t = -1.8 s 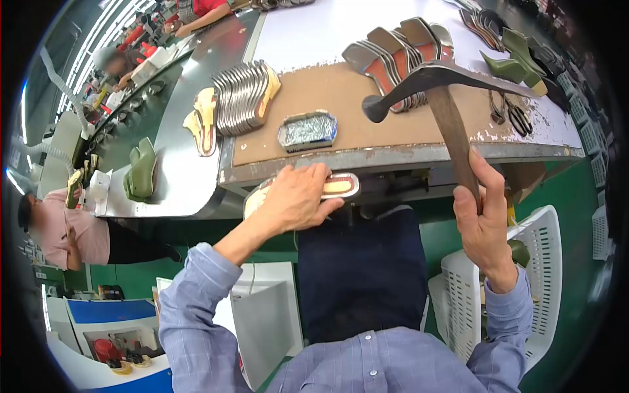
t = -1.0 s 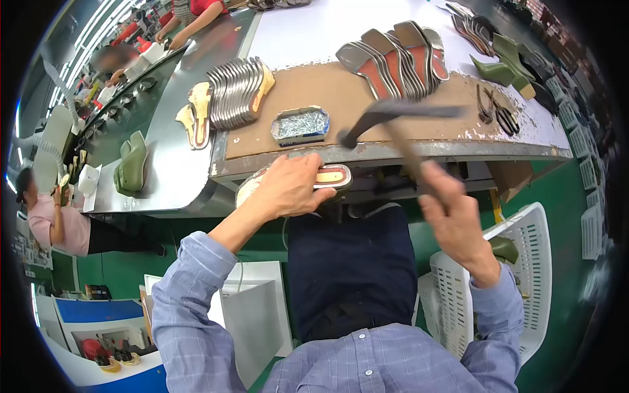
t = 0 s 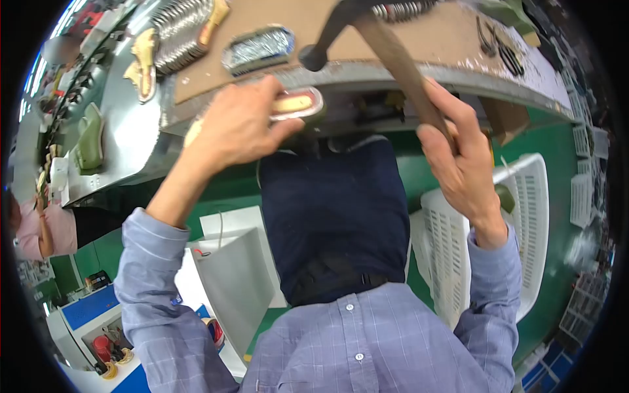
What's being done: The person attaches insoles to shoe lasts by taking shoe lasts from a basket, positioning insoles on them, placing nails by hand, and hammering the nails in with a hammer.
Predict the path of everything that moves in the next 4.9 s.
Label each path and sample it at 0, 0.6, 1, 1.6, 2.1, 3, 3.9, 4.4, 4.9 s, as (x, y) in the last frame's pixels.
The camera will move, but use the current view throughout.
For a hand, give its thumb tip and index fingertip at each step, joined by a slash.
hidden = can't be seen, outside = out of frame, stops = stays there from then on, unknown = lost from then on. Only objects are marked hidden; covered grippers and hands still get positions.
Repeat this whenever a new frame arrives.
wooden-handled hammer: (388, 51) (453, 54) (470, 69) stops
green shoe last with insole: (258, 113) (254, 127) (254, 127) (254, 127) (254, 127) (242, 125) (248, 124) stops
metal pincers: (486, 39) (486, 39) (486, 39) (486, 39) (487, 33) (312, 36) outside stops
left hand: (294, 122)/(276, 94) (271, 66)/(265, 53) (259, 52)/(255, 49) (253, 43)/(254, 41) (268, 81)/(267, 69) (275, 99)/(271, 94) stops
right hand: (421, 133)/(427, 83) (474, 90)/(475, 72) (488, 62)/(488, 59) (493, 56)/(492, 55) (481, 41)/(492, 44) (301, 46)/(308, 33) unknown

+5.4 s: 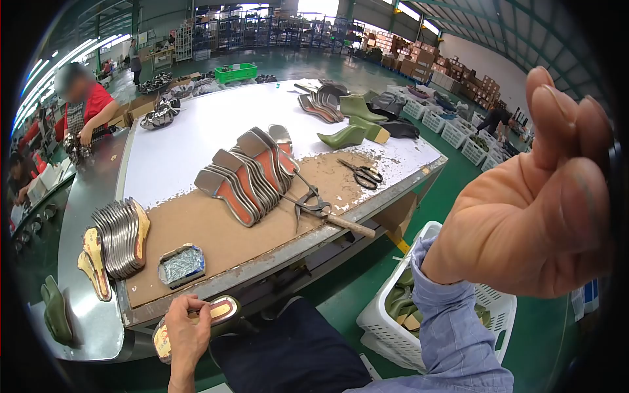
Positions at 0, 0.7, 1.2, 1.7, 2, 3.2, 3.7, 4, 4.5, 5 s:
wooden-handled hammer: (337, 220) (337, 220) (337, 220) hidden hidden (361, 143) (297, 236) (306, 236) (317, 278) (288, 285)
green shoe last with insole: (196, 324) (195, 324) (196, 324) (163, 340) (195, 325) stops
left hand: (206, 309)/(200, 308) (206, 309)/(199, 308) (204, 307)/(199, 306) (206, 308)/(201, 303) (205, 307)/(199, 304) (216, 311)/(212, 307) (215, 310)/(210, 306) (215, 307)/(212, 304) (218, 307)/(215, 305) (220, 307)/(218, 305)

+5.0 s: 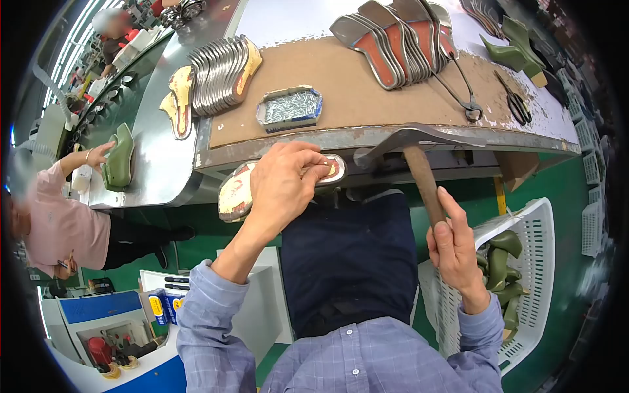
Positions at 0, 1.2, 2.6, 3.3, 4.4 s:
wooden-handled hammer: (421, 175) (407, 156) (380, 159) (496, 102) (496, 102)
green shoe last with insole: (280, 183) (288, 180) (280, 182) (127, 167) hidden
red and yellow insole: (366, 45) (366, 45) (366, 45) (366, 43) (293, 200)
left hand: (323, 168)/(321, 164) (317, 190)/(308, 156) (308, 197)/(296, 166) (132, 177)/(122, 188) (327, 203)/(327, 184)
right hand: (440, 225)/(439, 191) (429, 213)/(432, 175) (398, 210)/(396, 178) (380, 76)/(391, 49) (503, 268)/(508, 273)

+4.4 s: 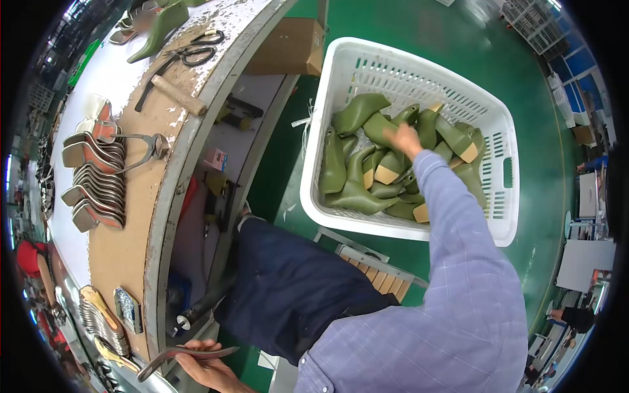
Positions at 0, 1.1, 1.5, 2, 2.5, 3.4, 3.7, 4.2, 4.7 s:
green shoe last: hidden hidden hidden hidden (312, 212) (175, 370) (176, 362) (164, 360) (164, 361)
red and yellow insole: (185, 352) (214, 333) (220, 316) (223, 323) (205, 332) (162, 366) (165, 362) (164, 362) (160, 360)
green shoe last: (358, 194) (355, 193) (358, 127) hidden hidden hidden hidden hidden hidden
left hand: (177, 356)/(172, 336) (209, 335)/(204, 322) (216, 317)/(213, 303) (218, 324)/(224, 308) (227, 347)/(212, 299) (161, 390)/(153, 378) (128, 347)/(116, 337) (117, 309)/(115, 304) (152, 347)/(150, 345)
right hand: (387, 131)/(400, 124) (368, 208)/(377, 197) (438, 129)/(429, 135) (417, 122)/(423, 112) (317, 247)/(312, 171) (177, 341)/(153, 349) (182, 335)/(159, 344) (178, 332)/(161, 343) (147, 289)/(132, 284)

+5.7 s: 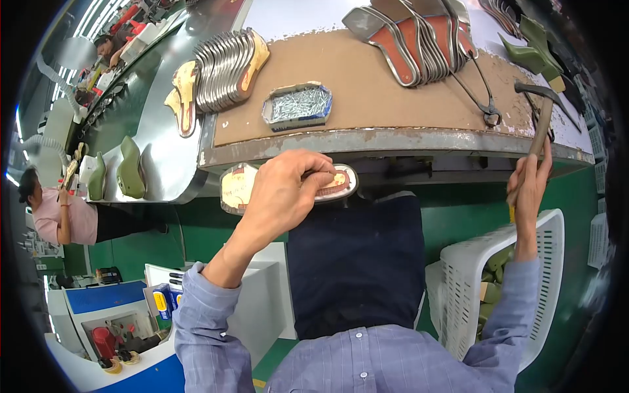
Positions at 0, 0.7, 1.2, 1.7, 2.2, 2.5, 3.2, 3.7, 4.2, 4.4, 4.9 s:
wooden-handled hammer: (543, 123) (428, 176) (440, 177) (430, 185) (424, 169) (446, 202) (446, 184) (439, 165) (399, 170) (489, 137) (392, 167)
left hand: (325, 177)/(325, 173) (326, 179)/(326, 174) (330, 180)/(329, 173) (332, 179)/(330, 174) (338, 188)/(331, 173) (311, 212)/(310, 169) (315, 208)/(310, 172) (313, 209)/(312, 173) (317, 208)/(312, 174) (319, 208)/(311, 177) (321, 211)/(310, 180)
right hand: (533, 155)/(539, 137) (439, 226)/(445, 186) (444, 232)/(453, 194) (440, 237)/(448, 203) (438, 230)/(446, 190) (443, 247)/(450, 214) (445, 238)/(457, 203) (442, 231)/(455, 191) (430, 229)/(434, 186) (468, 218)/(488, 176) (421, 228)/(419, 189)

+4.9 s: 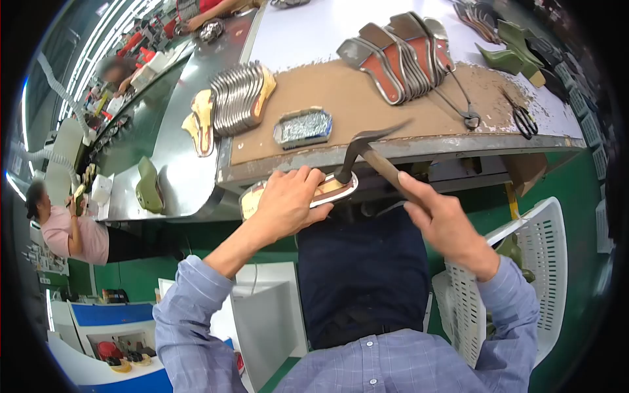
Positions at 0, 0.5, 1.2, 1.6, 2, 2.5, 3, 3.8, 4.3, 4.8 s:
wooden-handled hammer: (381, 165) (413, 149) (501, 122) (505, 131) (505, 131) (505, 131) (503, 124) (508, 163) (231, 163) (354, 172)
green shoe last with insole: (149, 187) (149, 187) (149, 187) (149, 187) (149, 187) (149, 187) (149, 187) (144, 209) (129, 190) (149, 181)
green shoe last: (300, 196) (300, 196) (332, 184) (302, 178) (148, 175) (159, 183) (164, 189) stops
red and yellow insole: (299, 192) (298, 192) (316, 184) (277, 186) (215, 184) (174, 183) (177, 186) (177, 186) hidden hidden
left hand: (328, 210)/(318, 185) (324, 208)/(316, 182) (340, 204)/(349, 168) (308, 173)/(291, 147) (150, 187)/(140, 200) (166, 191)/(158, 205) (139, 194)/(128, 190) (144, 200)/(147, 207) (117, 186)/(131, 175) (138, 175)/(150, 168)
right hand: (412, 214)/(405, 180) (416, 204)/(418, 172) (512, 147)/(511, 131) (525, 158)/(527, 144) (541, 195)/(545, 180) (500, 205)/(499, 189) (515, 142)/(519, 134) (489, 169)/(509, 151) (214, 218)/(204, 181) (249, 221)/(236, 234)

